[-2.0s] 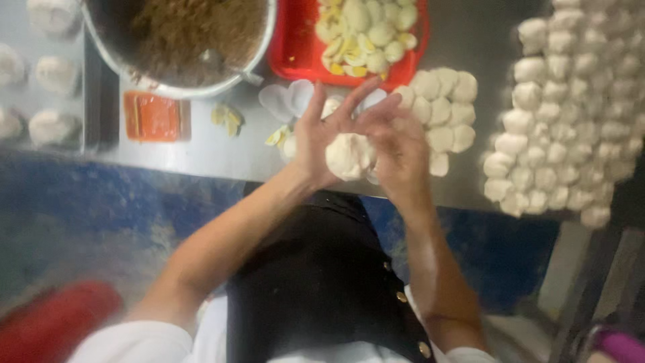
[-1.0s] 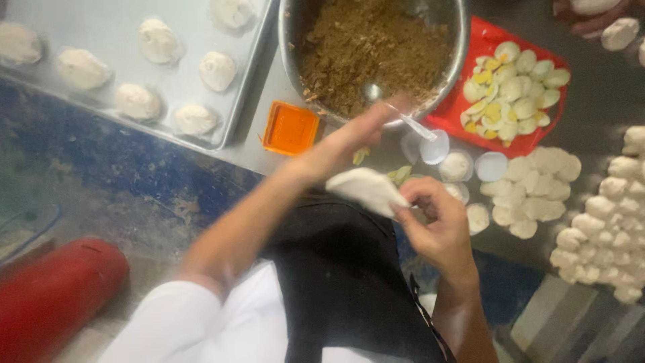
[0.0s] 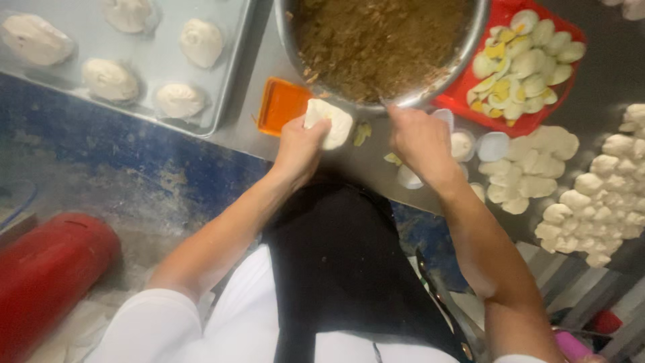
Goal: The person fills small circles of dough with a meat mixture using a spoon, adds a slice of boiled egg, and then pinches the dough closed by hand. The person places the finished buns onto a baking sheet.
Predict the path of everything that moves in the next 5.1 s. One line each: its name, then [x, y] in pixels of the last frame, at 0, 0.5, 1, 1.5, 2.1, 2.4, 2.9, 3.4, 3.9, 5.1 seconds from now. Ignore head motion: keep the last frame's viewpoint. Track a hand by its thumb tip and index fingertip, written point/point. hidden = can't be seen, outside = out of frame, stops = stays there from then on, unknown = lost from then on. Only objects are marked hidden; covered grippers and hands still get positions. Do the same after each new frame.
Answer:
dough circle made into a filled bun: [329, 123] [341, 98] [358, 34] [317, 59] [343, 98] [362, 129] [367, 135] [392, 140] [428, 141] [456, 140]
metal spoon: [384, 102] [397, 76] [424, 96] [415, 106] [446, 83] stops
boiled egg slice: [393, 158] [393, 158] [393, 158] [393, 158] [393, 158] [393, 158] [408, 149] [415, 142] [453, 145] [493, 154]
left hand: [328, 123]/[334, 114] [333, 86]/[345, 88] [351, 17]/[363, 12] [320, 53]/[320, 37] [335, 81]/[352, 78] [363, 109]/[373, 106] [370, 121]/[378, 119] [402, 142]/[404, 132] [436, 147]/[442, 127] [465, 154]/[472, 118]
right hand: [401, 124]/[390, 107] [429, 94]/[416, 86] [431, 129]/[434, 107] [428, 131]/[426, 111] [460, 112]/[459, 103] [414, 140]/[419, 131] [410, 151]/[413, 142] [407, 156]/[411, 146] [453, 158]/[465, 143] [479, 167]/[490, 139]

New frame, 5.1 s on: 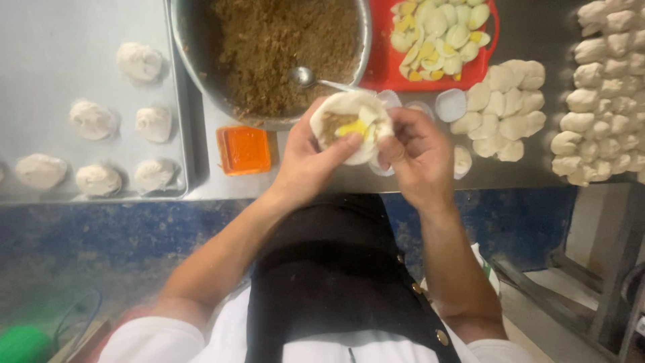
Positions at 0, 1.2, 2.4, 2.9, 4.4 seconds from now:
dough circle made into a filled bun: [351, 127] [394, 180] [446, 167] [478, 194] [391, 158]
left hand: [358, 137]/[356, 103] [349, 170]/[378, 145] [363, 133]/[382, 106] [394, 154]/[403, 128] [340, 132]/[364, 142]
right hand: [383, 144]/[384, 115] [369, 169]/[372, 152] [396, 143]/[401, 131] [415, 162]/[420, 136] [379, 169]/[383, 156]

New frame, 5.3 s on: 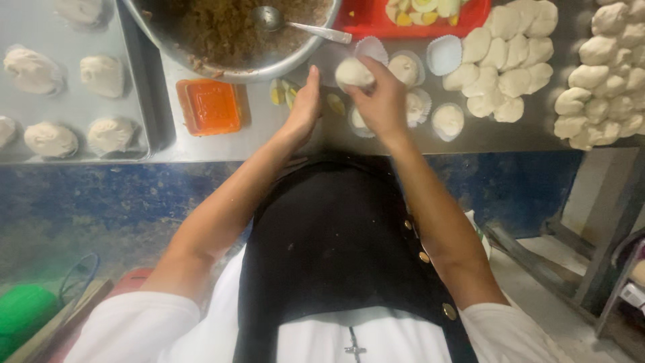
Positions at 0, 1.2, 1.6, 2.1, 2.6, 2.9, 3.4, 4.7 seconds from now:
dough circle made into a filled bun: [354, 75] [327, 75] stops
dough circle made into a filled bun: hidden [408, 119] [386, 104] [317, 105] [291, 121] [289, 135] [241, 121] [210, 48]
metal spoon: [302, 27] [302, 27] [302, 27] [302, 27] [302, 27] [328, 28] [283, 48] [304, 61]
left hand: [311, 70]/[335, 90] [382, 58]/[419, 64] [362, 13]/outside [260, 11]/outside [292, 114]/[305, 111] [282, 124]/[298, 123] [238, 119]/[242, 106] [190, 45]/[204, 28]
right hand: [347, 88]/[362, 62] [435, 112]/[437, 89] outside [330, 99]/[333, 75] [401, 61]/[399, 41] [354, 44]/[376, 24] [312, 60]/[305, 50] [339, 83]/[328, 67]

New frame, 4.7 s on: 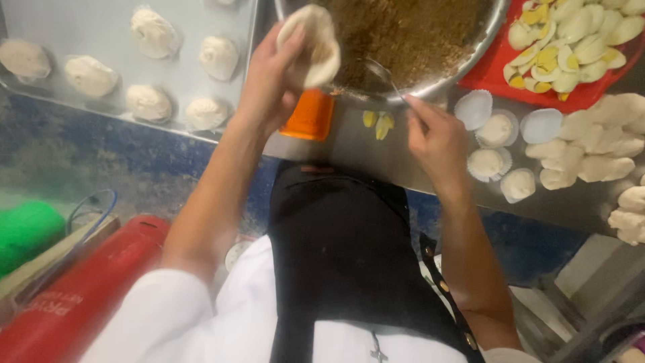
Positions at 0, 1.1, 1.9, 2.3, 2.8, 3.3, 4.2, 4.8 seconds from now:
dough circle made into a filled bun: [309, 46] [289, 108] [330, 93] [336, 79] [334, 95] [330, 100] [329, 124] [333, 132]
metal spoon: [391, 85] [366, 98] [347, 122] [403, 127] [411, 107] [401, 61] stops
left hand: [296, 40]/[307, 24] [280, 93]/[289, 84] [333, 84]/[332, 69] [342, 76]/[337, 55] [332, 83]/[336, 69] [319, 91]/[332, 78] [324, 119]/[336, 109] [334, 124]/[343, 113]
right hand: [413, 114]/[408, 96] [390, 115]/[384, 95] [381, 154]/[380, 128] [396, 141]/[397, 117] [414, 119]/[412, 102] [459, 114]/[459, 110] [359, 120]/[360, 120] [354, 131]/[352, 116]

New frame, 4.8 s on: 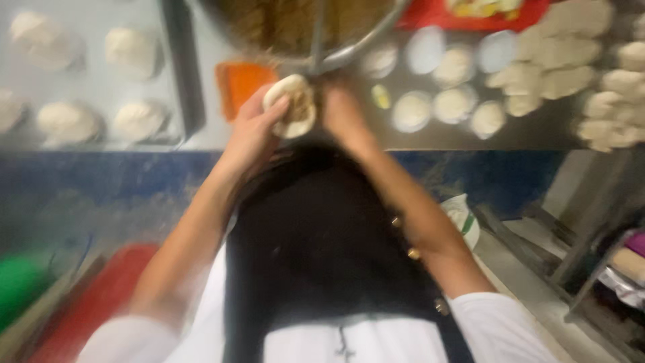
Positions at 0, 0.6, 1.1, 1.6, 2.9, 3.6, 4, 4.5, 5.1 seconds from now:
dough circle made into a filled bun: [290, 106] [318, 94] [323, 86] [325, 86] [333, 107] [340, 124] [340, 104] [338, 110] [344, 101]
boiled egg slice: hidden [320, 70] [329, 68] [321, 70] [329, 101] [343, 104] [351, 106] hidden hidden
left hand: [288, 97]/[296, 83] [305, 74]/[325, 60] [326, 79]/[336, 59] [331, 81]/[339, 57] [326, 107]/[340, 73] [334, 122]/[358, 90] [319, 104]/[333, 65] [327, 117]/[350, 82] [317, 97]/[339, 62]
right hand: [319, 101]/[312, 86] [338, 82]/[347, 75] [350, 87]/[357, 62] [355, 104]/[351, 82] [359, 113]/[367, 78] [350, 127]/[353, 113] [361, 120]/[369, 111] [345, 124]/[352, 107] [359, 107]/[361, 92]

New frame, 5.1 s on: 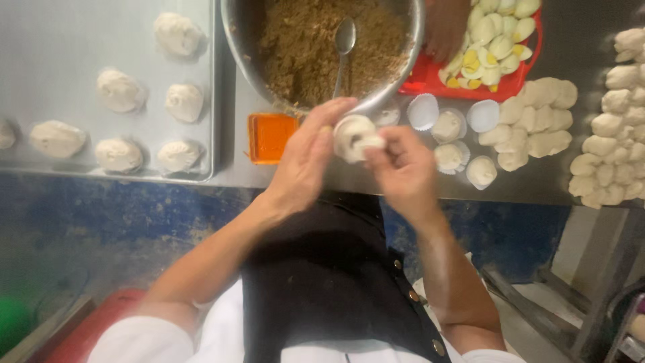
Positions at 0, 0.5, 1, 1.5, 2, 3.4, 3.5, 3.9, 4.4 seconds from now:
dough circle made into a filled bun: [356, 138] [351, 140] [350, 139] [355, 148] [385, 169] [451, 189] [445, 188] [462, 168] hidden
filled bun in a paper liner: [420, 155] [420, 155] [420, 155] [420, 155] [420, 155] [420, 155] [420, 163] [421, 160] [256, 167]
filled bun in a paper liner: [482, 171] [482, 171] [482, 171] [482, 171] [482, 171] [482, 171] [482, 171] [487, 151] hidden
left hand: [335, 133]/[352, 107] [342, 134]/[360, 114] [331, 112]/[355, 114] [352, 128]/[368, 124] [380, 139]/[389, 138] [407, 140]/[403, 130] [410, 181]/[413, 170] [433, 182]/[415, 173] [273, 152]/[289, 152]
right hand: [368, 144]/[370, 132] [370, 151]/[372, 133] [367, 153]/[369, 142] [363, 162]/[369, 148] [377, 186]/[396, 149] [438, 186]/[463, 181] [435, 185]/[458, 185] [489, 142]/[519, 146] [444, 114]/[466, 104]

